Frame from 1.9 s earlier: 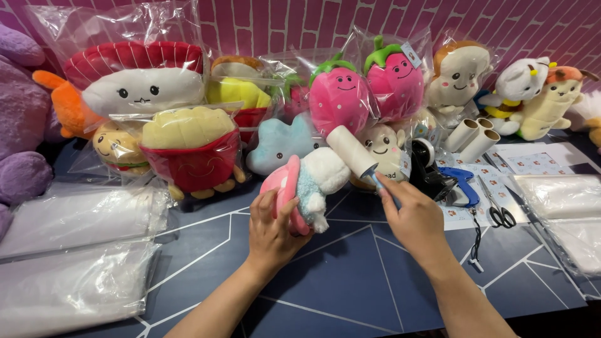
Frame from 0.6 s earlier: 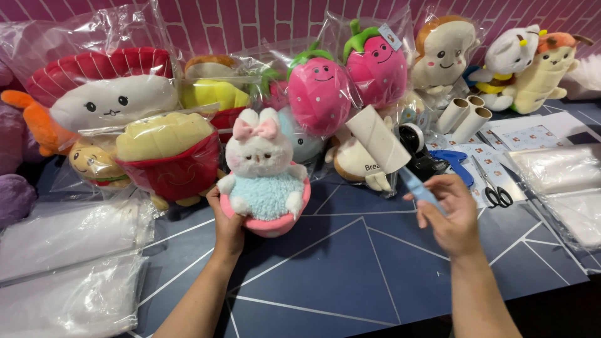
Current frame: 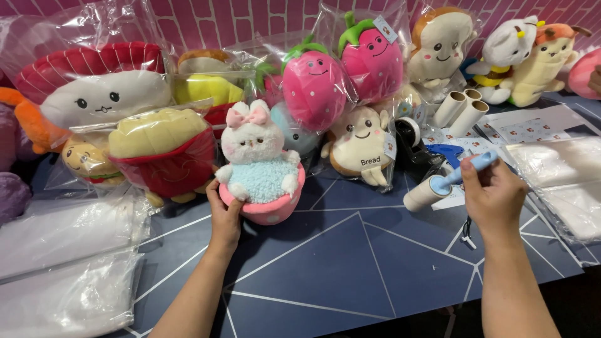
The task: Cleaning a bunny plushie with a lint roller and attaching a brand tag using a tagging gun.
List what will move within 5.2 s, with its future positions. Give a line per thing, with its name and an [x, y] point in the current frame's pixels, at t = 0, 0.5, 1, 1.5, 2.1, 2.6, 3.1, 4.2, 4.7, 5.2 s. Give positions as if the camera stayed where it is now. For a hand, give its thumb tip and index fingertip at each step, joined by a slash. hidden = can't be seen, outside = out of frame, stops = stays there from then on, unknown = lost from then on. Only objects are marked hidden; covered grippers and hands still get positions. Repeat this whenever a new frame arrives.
white bunny plushie in pink cup: [260, 165] [252, 159] stops
lint roller with blue handle: [439, 186] [420, 172] stops
white paper strip: hidden hidden hidden hidden hidden hidden hidden hidden [504, 154] [498, 140]
left hand: [241, 196]/[223, 178] [233, 191]/[214, 177] [225, 194]/[209, 175] [236, 193]/[210, 172] [232, 192]/[213, 168] [235, 195]/[201, 170] [200, 188]/[199, 180] [204, 186]/[202, 181] [205, 186]/[202, 180] [192, 190]/[194, 182]
right hand: [467, 161]/[467, 164] [432, 146]/[435, 147] [438, 164]/[449, 159] [459, 180]/[463, 182] [481, 182]/[476, 192] [476, 183]/[475, 193] [494, 174]/[500, 179] [468, 175]/[486, 176] [479, 176]/[471, 174] [513, 161]/[516, 155]

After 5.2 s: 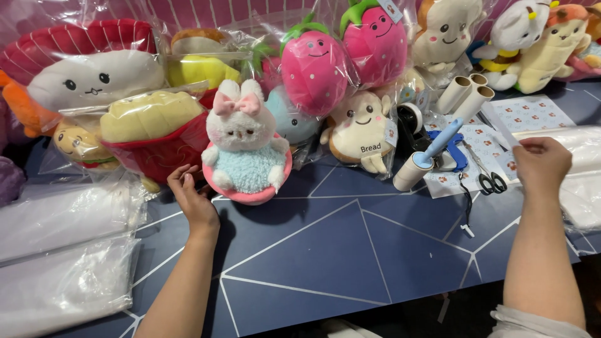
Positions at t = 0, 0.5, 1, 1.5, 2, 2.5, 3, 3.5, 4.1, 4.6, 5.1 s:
white paper strip: [502, 128] [480, 227] [312, 260] [303, 245] [299, 245] [300, 240] [302, 234] [293, 229] [305, 242] [312, 249] [313, 250]
small brand tag with fox logo: hidden [523, 248] [346, 245] [320, 211] [310, 207] [313, 204] [315, 197] [298, 184] [318, 201] [325, 208] [325, 207]
black-handled scissors: [486, 175] [486, 175] [486, 175] [486, 175] [485, 175] [495, 175] [463, 219] [316, 256] [314, 250] [316, 245] [315, 245]
left hand: [187, 176]/[188, 168] [291, 245]/[285, 231] [315, 255]/[316, 252] [305, 237]/[309, 222] [298, 219]/[305, 220] [298, 219]/[304, 224] [301, 217]/[307, 214] [286, 210]/[279, 218] [301, 225]/[296, 231] [308, 232]/[302, 237] [309, 232]/[303, 238]
right hand: [516, 150]/[519, 144] [512, 235]/[513, 211] [329, 238]/[322, 222] [367, 204]/[366, 197] [486, 184]/[498, 186] [503, 184]/[507, 189] [440, 228]/[439, 227] [313, 279]/[316, 268] [312, 272]/[315, 267] [308, 270]/[304, 255] [306, 271]/[301, 251]

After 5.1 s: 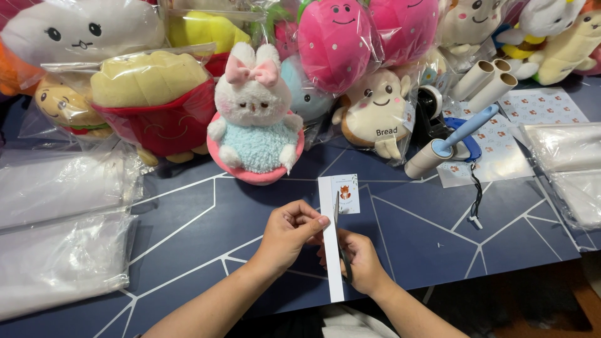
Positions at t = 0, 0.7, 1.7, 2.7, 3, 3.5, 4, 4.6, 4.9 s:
black-handled scissors: [339, 235] [339, 233] [339, 232] [338, 230] [337, 231] [337, 228] [337, 228] [337, 225] [343, 221]
right hand: [321, 258]/[314, 237] [323, 255]/[314, 241] [323, 253]/[318, 244] [321, 253]/[318, 247] [321, 250]/[319, 250] [321, 252]/[317, 246] [321, 251]/[316, 243] [325, 250]/[318, 243] [323, 251]/[322, 246]

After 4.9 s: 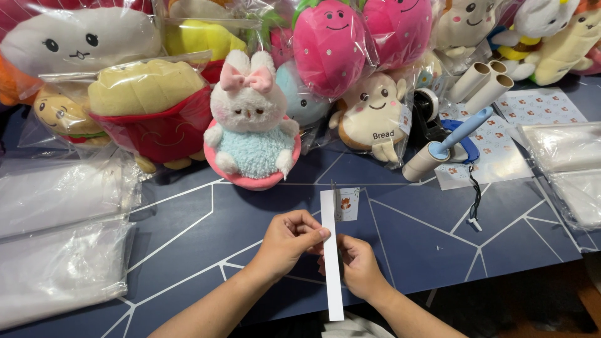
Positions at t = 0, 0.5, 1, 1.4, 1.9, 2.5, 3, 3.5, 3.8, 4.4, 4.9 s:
white paper strip: [331, 253] [334, 253] [337, 255] [337, 255] [335, 252] [326, 243] [324, 229] [326, 232] [326, 233] [340, 234] [566, 143]
small brand tag with fox logo: [347, 204] [351, 209] [349, 208] [348, 208] [335, 211] stops
black-handled scissors: [338, 225] [342, 230] [342, 230] [342, 230] [341, 230] [363, 221] [509, 201] [536, 179] [507, 179] [522, 182] [522, 182]
left hand: [329, 230]/[322, 236] [334, 238]/[325, 243] [334, 238]/[325, 243] [333, 239]/[325, 242] [331, 235]/[324, 239] [324, 226]/[319, 227] [314, 215]/[307, 219] [315, 216]/[306, 222] [315, 217]/[306, 221] [324, 221]/[317, 224] [330, 239]/[333, 228]
right hand: [320, 255]/[319, 250] [324, 252]/[324, 258] [325, 250]/[324, 256] [326, 249]/[324, 256] [327, 243]/[327, 257] [354, 232]/[370, 226] [486, 210]/[495, 216] [518, 188]/[529, 200] [509, 186]/[514, 187] [345, 267]/[343, 270] [557, 183]/[556, 175]

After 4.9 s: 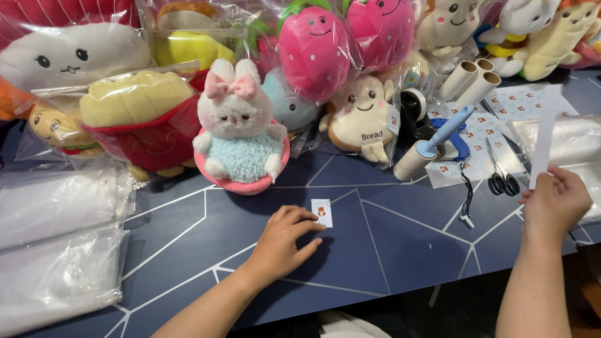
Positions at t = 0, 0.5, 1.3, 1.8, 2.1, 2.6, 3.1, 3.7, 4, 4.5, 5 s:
white paper strip: [544, 137] [487, 141] [491, 144] stops
small brand tag with fox logo: [322, 212] [316, 217] [304, 213] [302, 217] [304, 220] [307, 223] [307, 228] [293, 224] [282, 218] [302, 204] [299, 202]
blue tagging gun: [456, 140] [456, 140] [451, 135] [453, 134] [466, 130] [475, 128] [484, 129] [498, 135] [513, 140] [484, 184] [346, 205]
left hand: [320, 241]/[323, 229] [317, 244]/[317, 225] [292, 222]/[297, 210] [292, 225]/[287, 210] [292, 214]/[309, 205] [309, 231]/[303, 195] [309, 220]/[296, 223] [293, 217]/[292, 219] [275, 209]/[284, 217] [293, 202]/[307, 202] [289, 200]/[303, 197]
right hand: [545, 178]/[544, 169] [491, 161]/[509, 153] [444, 141]/[465, 140] [442, 141]/[466, 144] [453, 141]/[480, 140] [474, 137]/[484, 137] [468, 140]/[476, 132] [477, 140]/[486, 137] [496, 139]/[501, 136] [473, 192]/[449, 191] [327, 213]/[322, 218]

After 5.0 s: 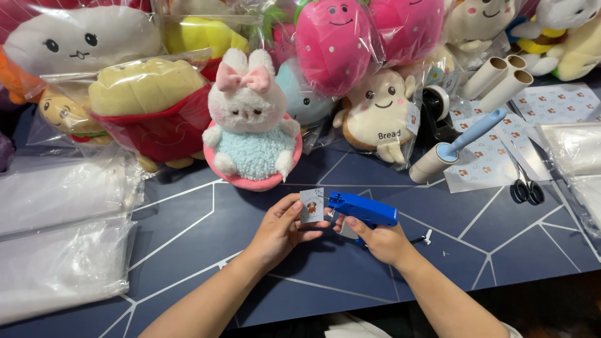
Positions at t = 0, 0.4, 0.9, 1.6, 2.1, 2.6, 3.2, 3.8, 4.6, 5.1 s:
small brand tag with fox logo: [312, 206] [313, 205] [314, 207] [316, 204] [316, 206] [317, 207] [319, 209] [327, 186] [309, 171] [304, 177]
blue tagging gun: [362, 212] [362, 211] [361, 213] [360, 219] [355, 215] [351, 214] [351, 217] [363, 192] [342, 177] [339, 182]
left hand: [300, 201]/[315, 198] [304, 203]/[317, 200] [312, 210]/[318, 194] [315, 219]/[315, 196] [313, 211]/[322, 197] [314, 204]/[325, 198] [313, 211]/[320, 198] [291, 201]/[296, 192] [279, 188]/[244, 160] [278, 186]/[240, 158]
right hand: [340, 217]/[333, 221] [341, 215]/[333, 218] [340, 218]/[333, 222] [342, 223]/[333, 227] [342, 222]/[332, 223] [337, 218]/[326, 221] [337, 223]/[328, 225] [343, 198]/[334, 197] [322, 187]/[316, 184] [323, 187]/[319, 190]

